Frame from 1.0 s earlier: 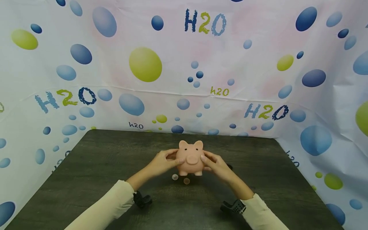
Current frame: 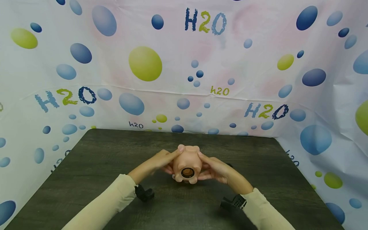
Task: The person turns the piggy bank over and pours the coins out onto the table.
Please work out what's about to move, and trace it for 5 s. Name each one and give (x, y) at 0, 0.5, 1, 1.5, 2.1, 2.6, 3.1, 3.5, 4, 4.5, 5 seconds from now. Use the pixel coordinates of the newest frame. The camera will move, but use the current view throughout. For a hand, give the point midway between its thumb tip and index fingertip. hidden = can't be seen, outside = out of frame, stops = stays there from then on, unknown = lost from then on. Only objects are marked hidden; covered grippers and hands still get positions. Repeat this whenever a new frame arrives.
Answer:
pink piggy bank: (187, 164) (191, 139) (189, 159) (189, 161) (188, 158) (187, 166) (193, 140) (189, 158) (189, 155) (187, 166) (186, 163)
left hand: (180, 158) (183, 137) (180, 158) (181, 159) (180, 154) (181, 160) (182, 138) (180, 159) (180, 151) (179, 160) (180, 157)
right hand: (195, 159) (201, 140) (198, 161) (198, 162) (198, 156) (195, 161) (203, 140) (198, 160) (198, 154) (194, 161) (194, 158)

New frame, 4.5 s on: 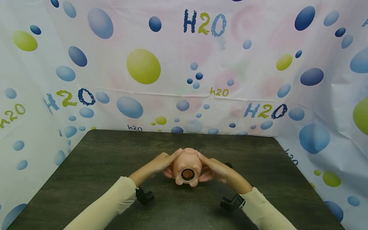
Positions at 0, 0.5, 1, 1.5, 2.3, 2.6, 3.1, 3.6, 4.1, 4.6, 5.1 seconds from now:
pink piggy bank: (187, 167) (186, 164) (192, 130) (188, 157) (189, 157) (188, 166) (190, 151) (189, 162) (189, 161) (188, 172) (191, 157)
left hand: (180, 161) (180, 158) (180, 129) (180, 156) (181, 151) (181, 160) (183, 146) (180, 163) (180, 157) (183, 163) (184, 149)
right hand: (194, 162) (194, 159) (201, 131) (197, 157) (197, 155) (195, 161) (198, 148) (198, 163) (198, 159) (196, 167) (199, 152)

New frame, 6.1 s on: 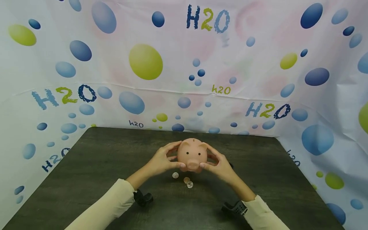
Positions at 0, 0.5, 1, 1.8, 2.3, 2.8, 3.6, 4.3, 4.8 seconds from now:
pink piggy bank: (192, 155) (190, 165) (192, 143) (190, 164) (187, 164) (190, 148) (184, 167) (186, 159) (186, 153)
left hand: (184, 153) (184, 158) (180, 144) (180, 161) (180, 156) (181, 142) (176, 166) (177, 158) (179, 152)
right hand: (202, 153) (198, 159) (201, 143) (198, 160) (196, 159) (198, 143) (192, 167) (193, 159) (193, 153)

